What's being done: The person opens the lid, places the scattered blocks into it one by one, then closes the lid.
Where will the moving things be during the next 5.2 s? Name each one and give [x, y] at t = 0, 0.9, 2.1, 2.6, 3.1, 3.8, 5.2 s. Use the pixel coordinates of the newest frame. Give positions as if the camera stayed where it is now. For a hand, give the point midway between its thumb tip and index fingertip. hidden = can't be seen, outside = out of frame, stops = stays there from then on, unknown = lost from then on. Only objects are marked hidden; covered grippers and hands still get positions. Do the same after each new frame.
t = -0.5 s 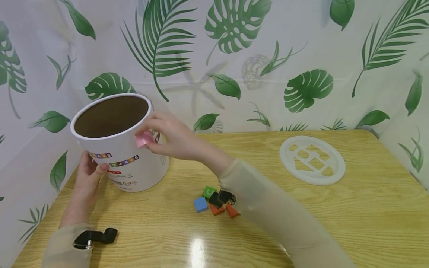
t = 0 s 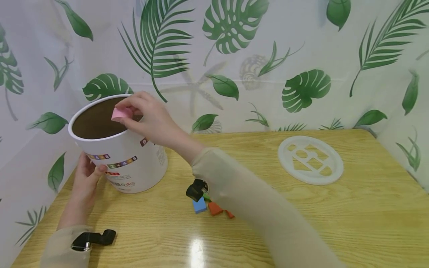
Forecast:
green square block: [206, 197] [206, 197] [206, 197] [206, 197] [206, 197] [208, 194] [170, 147]
right hand: [135, 117] [134, 124] [161, 136] [196, 176] [208, 187] [213, 190] [183, 146]

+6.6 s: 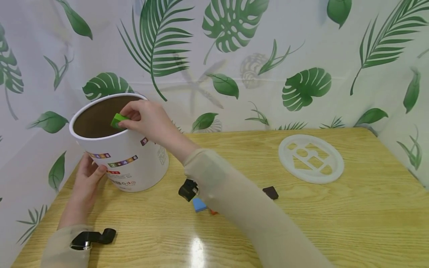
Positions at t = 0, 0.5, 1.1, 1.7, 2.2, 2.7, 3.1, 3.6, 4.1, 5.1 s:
blue square block: [199, 205] [199, 205] [199, 205] [199, 205] [199, 205] [199, 205] [199, 205] [199, 202] [196, 199] [169, 171]
right hand: [135, 122] [136, 123] [136, 123] [136, 122] [141, 131] [179, 182] [198, 200] [204, 200] [202, 198] [178, 169]

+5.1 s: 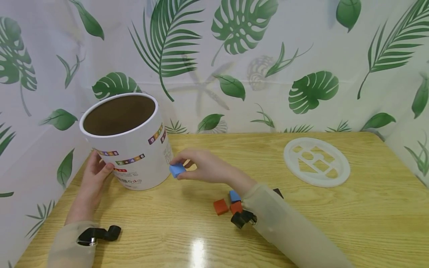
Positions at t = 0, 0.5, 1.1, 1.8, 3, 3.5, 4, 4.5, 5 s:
blue square block: [177, 170] [149, 131] [134, 120] [136, 121] [141, 119] [141, 120] hidden hidden hidden
right hand: [184, 169] [158, 134] [145, 122] [144, 123] [146, 122] [146, 123] [144, 123] [170, 157] [202, 188]

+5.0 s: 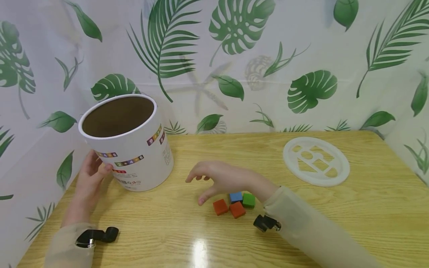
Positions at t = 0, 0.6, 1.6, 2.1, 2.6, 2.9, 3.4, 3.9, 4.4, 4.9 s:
red-orange square block: [221, 207] [219, 206] [202, 196] [170, 151] [133, 118] [128, 118] [130, 120] [131, 121] [132, 123] hidden
right hand: [201, 188] [220, 200] [207, 193] [183, 152] [149, 120] stops

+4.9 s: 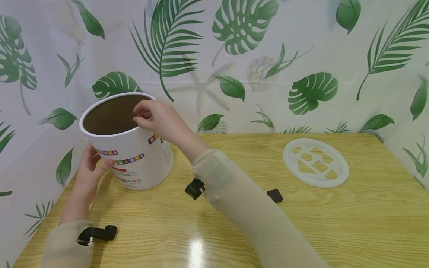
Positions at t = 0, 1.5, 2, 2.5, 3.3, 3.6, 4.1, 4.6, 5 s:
blue square block: hidden [235, 195] [235, 195] [235, 195] [235, 194] [235, 194] [232, 191] [216, 172] [197, 153]
right hand: [148, 119] [204, 151] [228, 175] [236, 190] [235, 191] [236, 192] [234, 188] [220, 169] [205, 153]

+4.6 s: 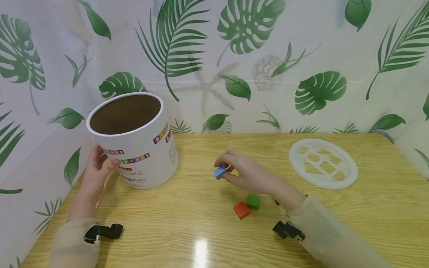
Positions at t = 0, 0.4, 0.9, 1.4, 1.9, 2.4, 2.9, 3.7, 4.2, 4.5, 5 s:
blue square block: [221, 172] [202, 153] [162, 121] [141, 115] [141, 119] [141, 120] [141, 120] hidden hidden hidden hidden
right hand: [225, 170] [210, 153] [175, 124] [156, 117] [155, 119] [155, 121] [155, 121] [155, 121] [157, 138] [175, 153] [212, 181]

